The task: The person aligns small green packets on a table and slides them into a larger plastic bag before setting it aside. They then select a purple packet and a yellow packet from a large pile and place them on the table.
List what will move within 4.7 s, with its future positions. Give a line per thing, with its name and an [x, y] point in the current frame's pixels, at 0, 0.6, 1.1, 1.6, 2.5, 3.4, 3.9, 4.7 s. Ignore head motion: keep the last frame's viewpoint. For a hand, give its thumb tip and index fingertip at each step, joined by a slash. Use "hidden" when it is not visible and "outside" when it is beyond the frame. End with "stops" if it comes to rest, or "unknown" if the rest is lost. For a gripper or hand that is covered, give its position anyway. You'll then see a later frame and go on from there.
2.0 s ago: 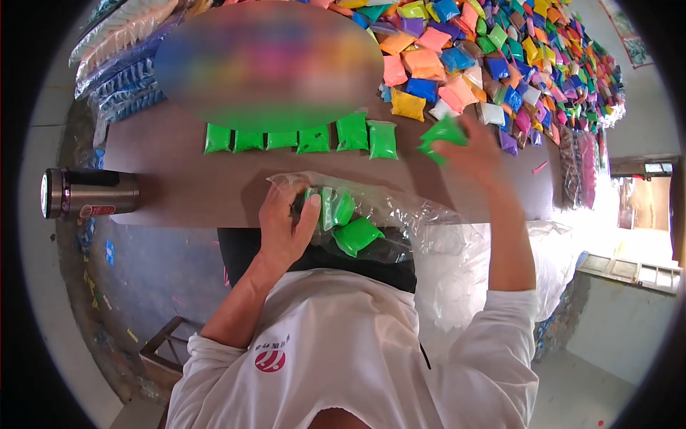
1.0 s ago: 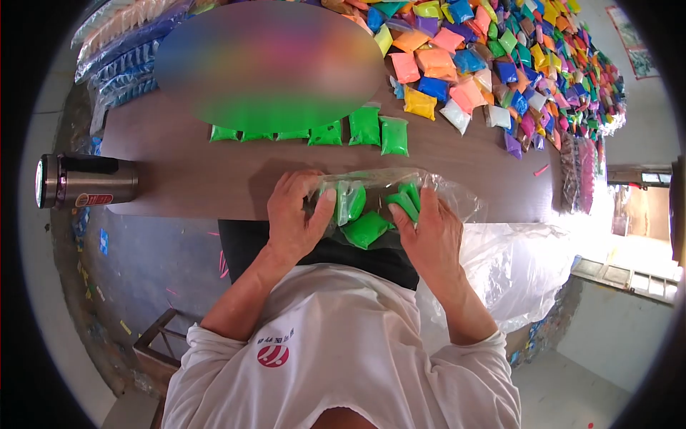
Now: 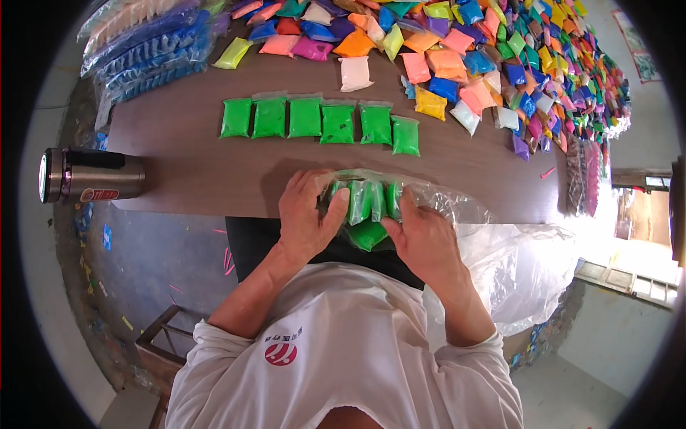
green packet: [368, 235] [367, 236] [363, 238] [423, 226] [402, 217] [405, 211] stops
right hand: [383, 224]/[405, 197] [385, 251]/[387, 234] [385, 247]/[381, 236] [424, 243]/[434, 227] [395, 230]/[407, 197] [414, 224]/[414, 200] [407, 232]/[414, 205] [407, 147]/[408, 118]

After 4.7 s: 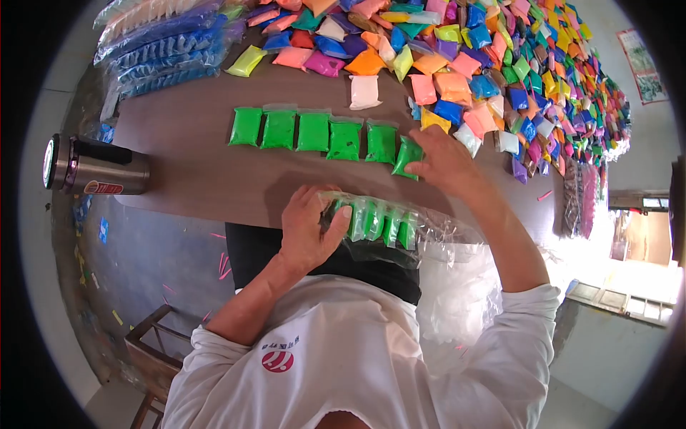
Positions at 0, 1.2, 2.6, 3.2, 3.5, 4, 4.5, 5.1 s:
large clear plastic bag: [386, 225] [382, 225] [397, 223] [402, 223] [400, 222] [396, 224] [398, 225] [398, 219]
green packet: [407, 158] [473, 168] [431, 227] [430, 232] [423, 232] [423, 234] [433, 235] [435, 236]
green packet: [381, 143] [462, 177] [425, 226] [420, 226] [418, 227] [410, 230] [423, 231] [423, 233]
right hand: [410, 167]/[413, 139] [467, 189]/[459, 154] [423, 238]/[448, 203] [418, 261]/[436, 209] [404, 259]/[423, 205] [408, 247]/[421, 213] [423, 256]/[427, 219] [467, 252]/[473, 215]

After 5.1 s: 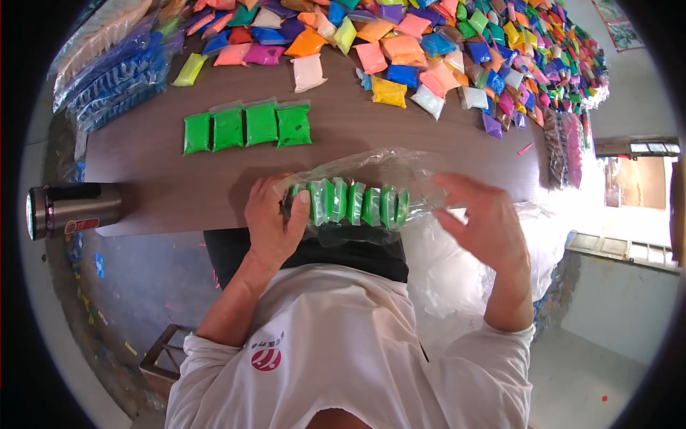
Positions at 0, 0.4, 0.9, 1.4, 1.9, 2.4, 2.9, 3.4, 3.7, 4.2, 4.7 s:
large clear plastic bag: [359, 195] [360, 194] [354, 196] [357, 196] [356, 197] [364, 195] [365, 198] [363, 198] [360, 194] [342, 160] [344, 161]
green packet: [402, 207] [401, 208] [398, 211] [393, 210] [399, 211] [400, 209] [388, 207] hidden hidden hidden hidden
green packet: [294, 124] [294, 124] [293, 126] [280, 120] [297, 87] [435, 219] [418, 209] [423, 204] [422, 195] [406, 152] [414, 166]
green packet: [260, 122] [260, 122] [260, 122] [260, 122] [291, 100] [428, 222] [406, 208] [409, 206] [408, 199] [395, 161] [403, 165]
left hand: [307, 195]/[298, 182] [303, 194]/[298, 183] [303, 195]/[296, 184] [303, 195]/[294, 187] [304, 198]/[294, 187] [305, 196]/[295, 186] [305, 197]/[294, 186] [304, 193]/[294, 186] [300, 187]/[295, 178] [266, 155]/[275, 158] [270, 161]/[277, 159]
right hand: [440, 219]/[439, 179] [454, 171]/[461, 134] [293, 131]/[292, 102] [278, 128]/[282, 96] [294, 111]/[295, 66] [429, 226]/[436, 195] [416, 212]/[425, 181] [422, 213]/[431, 189] [422, 203]/[431, 180] [404, 158]/[412, 138] [425, 161]/[426, 153]

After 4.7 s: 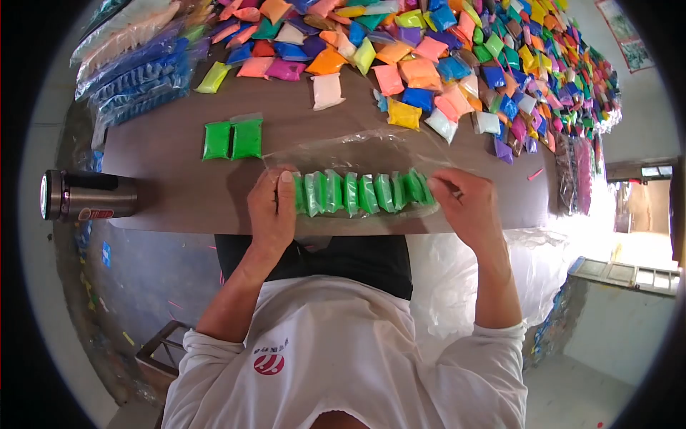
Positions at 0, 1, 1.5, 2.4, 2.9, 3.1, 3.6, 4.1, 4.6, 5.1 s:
large clear plastic bag: [356, 180] [355, 184] [362, 181] [360, 183] [363, 187] [358, 184] [331, 190] [319, 204] [361, 185] [360, 186]
green packet: [247, 138] [278, 86] [446, 180] [439, 187] [440, 194] [431, 194] [432, 196] [433, 198] [435, 200] [420, 200]
green packet: [217, 140] [217, 140] [217, 140] [217, 140] [217, 140] [217, 140] [217, 140] [217, 146] [341, 33] [428, 186]
right hand: [434, 185]/[435, 177] [283, 92]/[303, 71] [447, 187]/[460, 179] [443, 188]/[451, 184] [444, 193]/[453, 204] [455, 184]/[460, 191] [215, 133]/[226, 118] [226, 155]/[221, 132] [305, 76]/[347, 68] [430, 193]/[439, 186]

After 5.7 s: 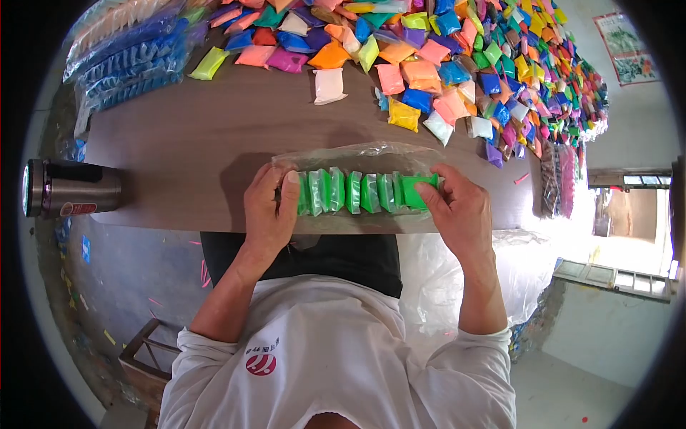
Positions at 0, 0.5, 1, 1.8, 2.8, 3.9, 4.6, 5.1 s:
large clear plastic bag: [359, 183] [358, 188] [365, 183] [354, 178] [367, 161] [353, 172] [368, 182] [372, 183]
green packet: [420, 191] [424, 191] [435, 190] [417, 191] [418, 185] [435, 174] [435, 191] [435, 189]
left hand: [293, 173]/[295, 171] [293, 174]/[299, 169] [294, 173]/[296, 169] [287, 158]/[278, 182] [335, 132]/[320, 136] [352, 158]/[337, 151] [366, 159]/[342, 161] [377, 171]/[352, 171]
right hand: [418, 191]/[433, 176] [419, 188]/[424, 176] [438, 172]/[439, 157] [401, 211]/[413, 168] [390, 201]/[400, 164] [357, 204]/[359, 171] [429, 151]/[421, 144] [423, 209]/[431, 168]

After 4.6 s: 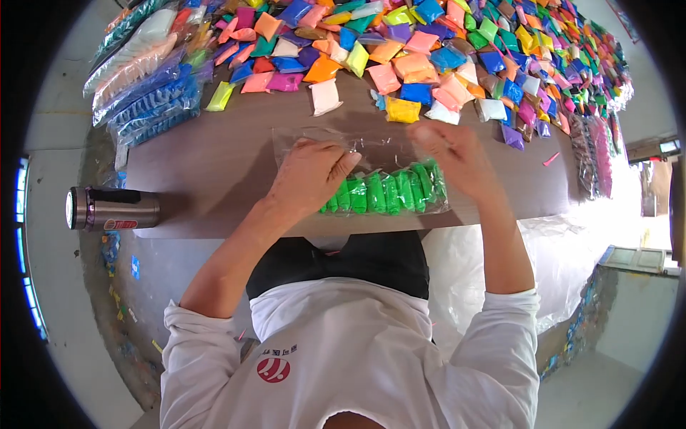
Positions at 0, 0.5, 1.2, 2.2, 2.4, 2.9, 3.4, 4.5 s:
large clear plastic bag: [364, 180] [370, 180] [360, 173] [396, 176] [388, 174] [363, 168] [345, 162] [371, 173]
green packet: [435, 180] [436, 179] [442, 189] [456, 192] [455, 192] hidden hidden [447, 190]
left hand: [356, 158]/[339, 164] [369, 167]/[350, 171] [444, 163]/[417, 165] [435, 122]/[408, 130] [369, 110]/[350, 118] [277, 146]/[282, 165] [275, 155]/[277, 162] [285, 160]/[282, 166]
right hand: [414, 139]/[412, 134] [425, 200]/[432, 158] [446, 143]/[449, 151] [474, 139]/[472, 134] [446, 174]/[453, 149] [375, 198]/[381, 152] [332, 208]/[331, 159] [441, 181]/[446, 156]

